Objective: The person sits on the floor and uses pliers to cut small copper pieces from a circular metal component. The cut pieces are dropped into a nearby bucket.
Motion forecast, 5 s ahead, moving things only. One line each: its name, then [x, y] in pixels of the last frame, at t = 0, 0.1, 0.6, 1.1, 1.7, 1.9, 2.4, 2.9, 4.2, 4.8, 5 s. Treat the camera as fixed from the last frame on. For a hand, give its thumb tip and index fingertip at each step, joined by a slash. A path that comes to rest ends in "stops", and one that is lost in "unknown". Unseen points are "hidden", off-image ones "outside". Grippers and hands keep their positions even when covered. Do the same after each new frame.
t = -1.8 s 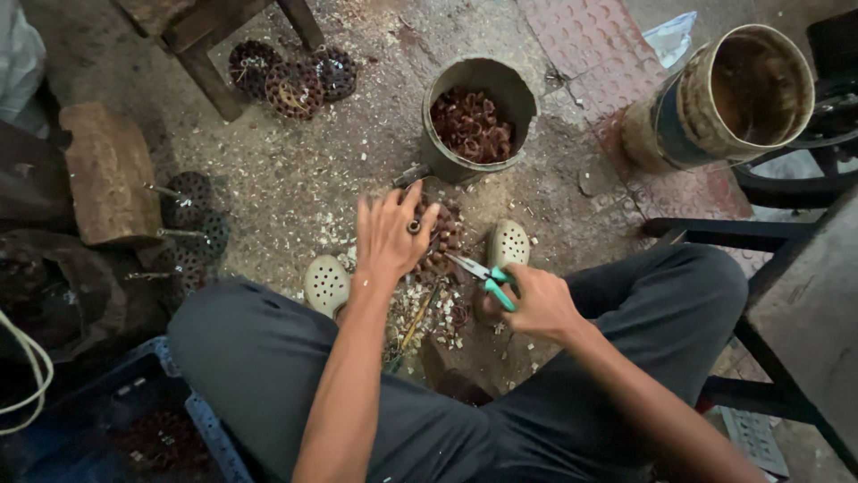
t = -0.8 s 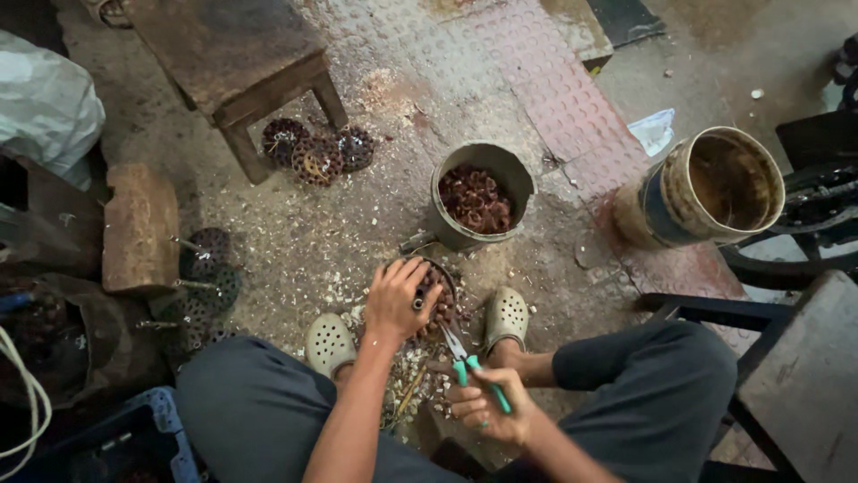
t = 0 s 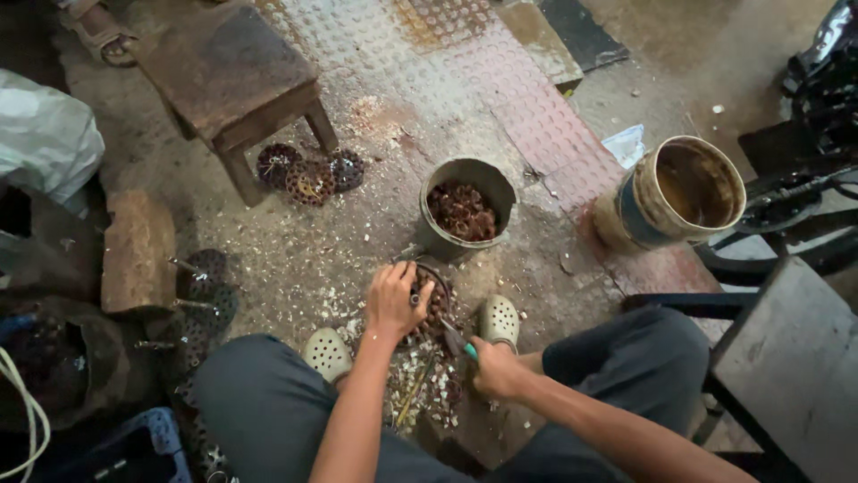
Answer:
pliers with teal handles: [461, 343] [468, 335] [472, 338] [466, 339] [465, 317] [476, 330] [475, 341] [457, 360] [481, 334] [471, 336] [463, 350]
left hand: [430, 284]/[411, 264] [430, 282]/[405, 260] [424, 282]/[404, 267] [419, 287]/[401, 260] [414, 278]/[393, 261] [427, 284]/[401, 267] stops
right hand: [481, 375]/[473, 340] [486, 371]/[482, 328] [498, 388]/[467, 375] [481, 362]/[482, 355] [480, 337]/[489, 324] [491, 356]/[487, 332] [477, 344]/[478, 359] [469, 394]/[448, 371] [502, 351]/[484, 336] [475, 341]/[469, 339] [468, 349]/[466, 360]

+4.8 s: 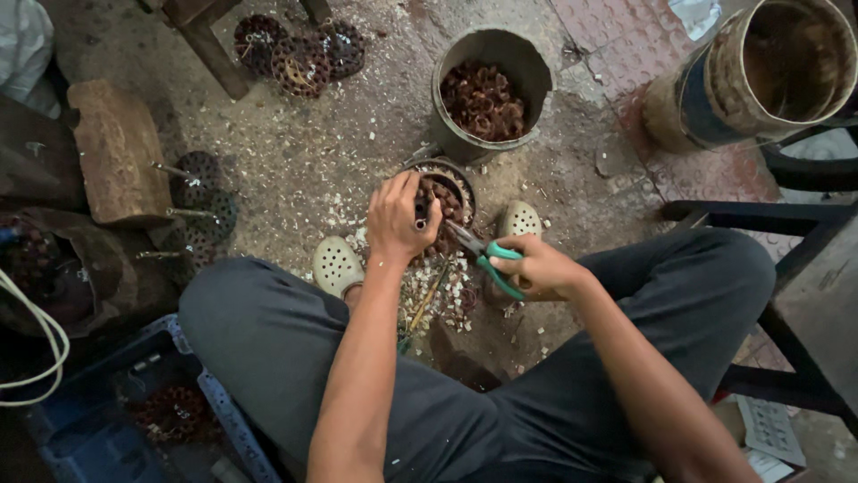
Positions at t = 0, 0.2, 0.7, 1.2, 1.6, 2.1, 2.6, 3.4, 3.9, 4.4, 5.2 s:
pliers with teal handles: [488, 255] [478, 268] [493, 229] [491, 252] [529, 192] [526, 170] [547, 208] [514, 255] [505, 256] [502, 253] [491, 250]
round metal stator with copper coils: [422, 216] [423, 219] [423, 217] [422, 217] [421, 217] [421, 219] [442, 210] [437, 208] stops
small copper coil piece: hidden hidden hidden [469, 223] [524, 147] [501, 130] hidden hidden hidden hidden hidden
left hand: [431, 202]/[414, 175] [433, 203]/[416, 175] [431, 203]/[415, 176] [428, 207]/[414, 177] [428, 205]/[415, 175] [426, 207]/[413, 175] [461, 193]/[445, 165] [458, 195]/[425, 161] [457, 196]/[426, 166] [455, 195]/[430, 166] [459, 196]/[438, 163]
right hand: [491, 261]/[485, 258] [483, 267]/[481, 278] [504, 258]/[505, 221] [510, 249]/[485, 260] [533, 210]/[523, 207] [532, 202]/[547, 165] [545, 246]/[540, 232] [527, 277]/[515, 253] [522, 280]/[510, 255] [511, 290]/[520, 274] [499, 262]/[494, 239]

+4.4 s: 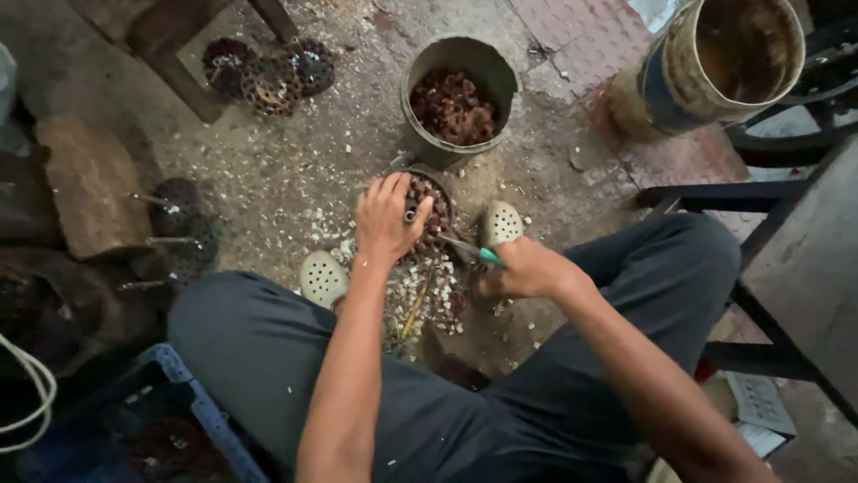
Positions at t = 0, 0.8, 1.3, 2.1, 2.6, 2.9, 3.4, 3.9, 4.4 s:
pliers with teal handles: [481, 254] [471, 251] [471, 250] [462, 280] [469, 289] [506, 246] [504, 181] [495, 230] [487, 242]
small copper coil piece: hidden hidden hidden hidden [423, 257] [500, 198] [484, 141] hidden hidden
right hand: [493, 289]/[501, 272] [480, 262]/[473, 240] [482, 267]/[477, 238] [474, 284]/[450, 287] [476, 321]/[478, 283] [500, 273]/[494, 262] [504, 211]/[512, 206] [517, 259]/[505, 246] [507, 270]/[503, 265]

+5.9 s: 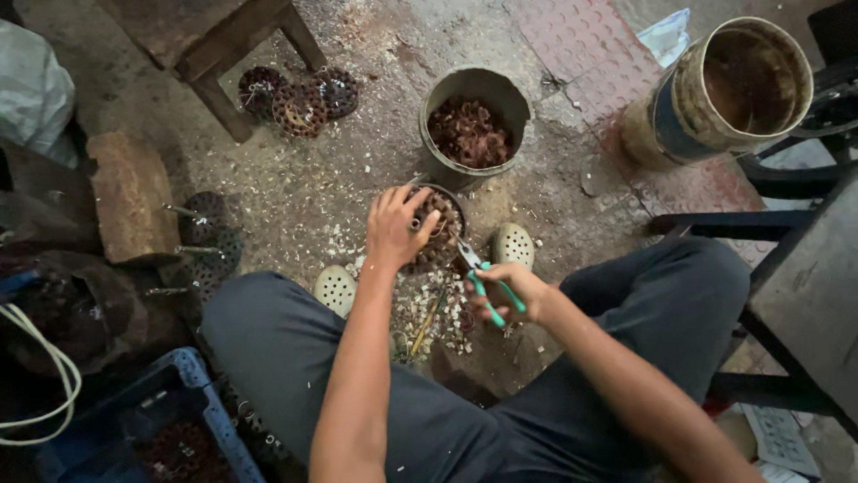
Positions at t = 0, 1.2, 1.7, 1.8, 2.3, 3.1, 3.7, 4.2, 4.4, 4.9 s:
pliers with teal handles: [480, 275] [492, 246] [500, 280] [512, 287] [539, 257] [524, 247] [529, 262] [534, 239] [522, 270] [518, 284]
round metal stator with copper coils: [418, 229] [420, 231] [427, 225] [431, 224] [444, 222] stops
left hand: [437, 215]/[426, 189] [431, 222]/[423, 186] [439, 218]/[429, 183] [445, 217]/[429, 183] [465, 197]/[429, 193] [470, 192]/[435, 188] [476, 194]/[436, 189] [469, 199]/[435, 191] stops
right hand: [477, 273]/[469, 290] [517, 262]/[510, 237] [517, 314]/[506, 291] [524, 315]/[519, 302] [521, 281]/[551, 247] [523, 282]/[541, 239] [545, 295]/[546, 246] [528, 270]/[544, 230] [538, 302]/[539, 260] [537, 318]/[523, 274]

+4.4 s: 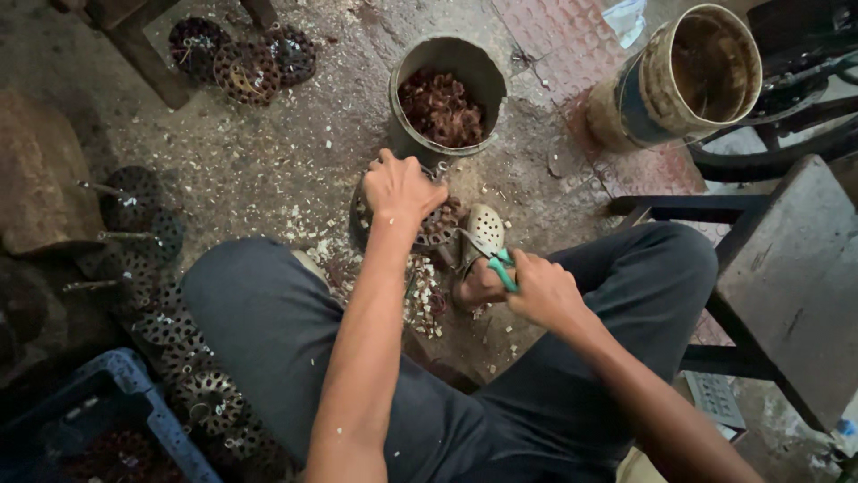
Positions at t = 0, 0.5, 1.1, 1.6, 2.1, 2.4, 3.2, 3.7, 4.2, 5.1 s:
pliers with teal handles: [495, 260] [489, 274] [490, 258] [493, 257] [491, 259] [493, 261] [484, 255] [487, 260] [464, 273] [450, 286]
left hand: [440, 185]/[406, 175] [441, 190]/[404, 174] [441, 191]/[402, 178] [441, 191]/[404, 177] [441, 192]/[402, 179] [440, 190]/[404, 176] [442, 190]/[405, 175] [442, 192]/[405, 175] [421, 204]/[402, 167] [414, 200]/[409, 164]
right hand: [511, 291]/[511, 250] [508, 308]/[494, 264] [502, 282]/[497, 238] [507, 282]/[503, 233] [506, 285]/[493, 250] [491, 274]/[493, 283] [498, 277]/[492, 249] [483, 269]/[488, 279] [462, 284]/[469, 296] [456, 296]/[447, 301]

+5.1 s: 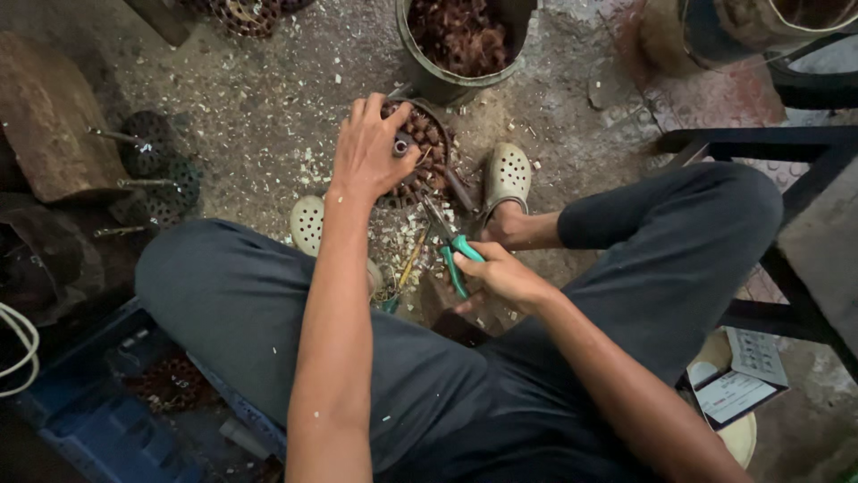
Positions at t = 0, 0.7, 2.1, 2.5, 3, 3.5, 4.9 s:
left hand: [411, 148]/[405, 105] [414, 149]/[406, 106] [413, 148]/[404, 103] [411, 151]/[403, 105] [409, 152]/[400, 104] [408, 150]/[402, 106] [437, 148]/[400, 102]
right hand: [459, 256]/[451, 260] [458, 253]/[465, 246] [447, 265]/[450, 258] [459, 264]/[466, 249] [462, 259]/[474, 236] [447, 265]/[448, 259] [449, 253]/[473, 223]

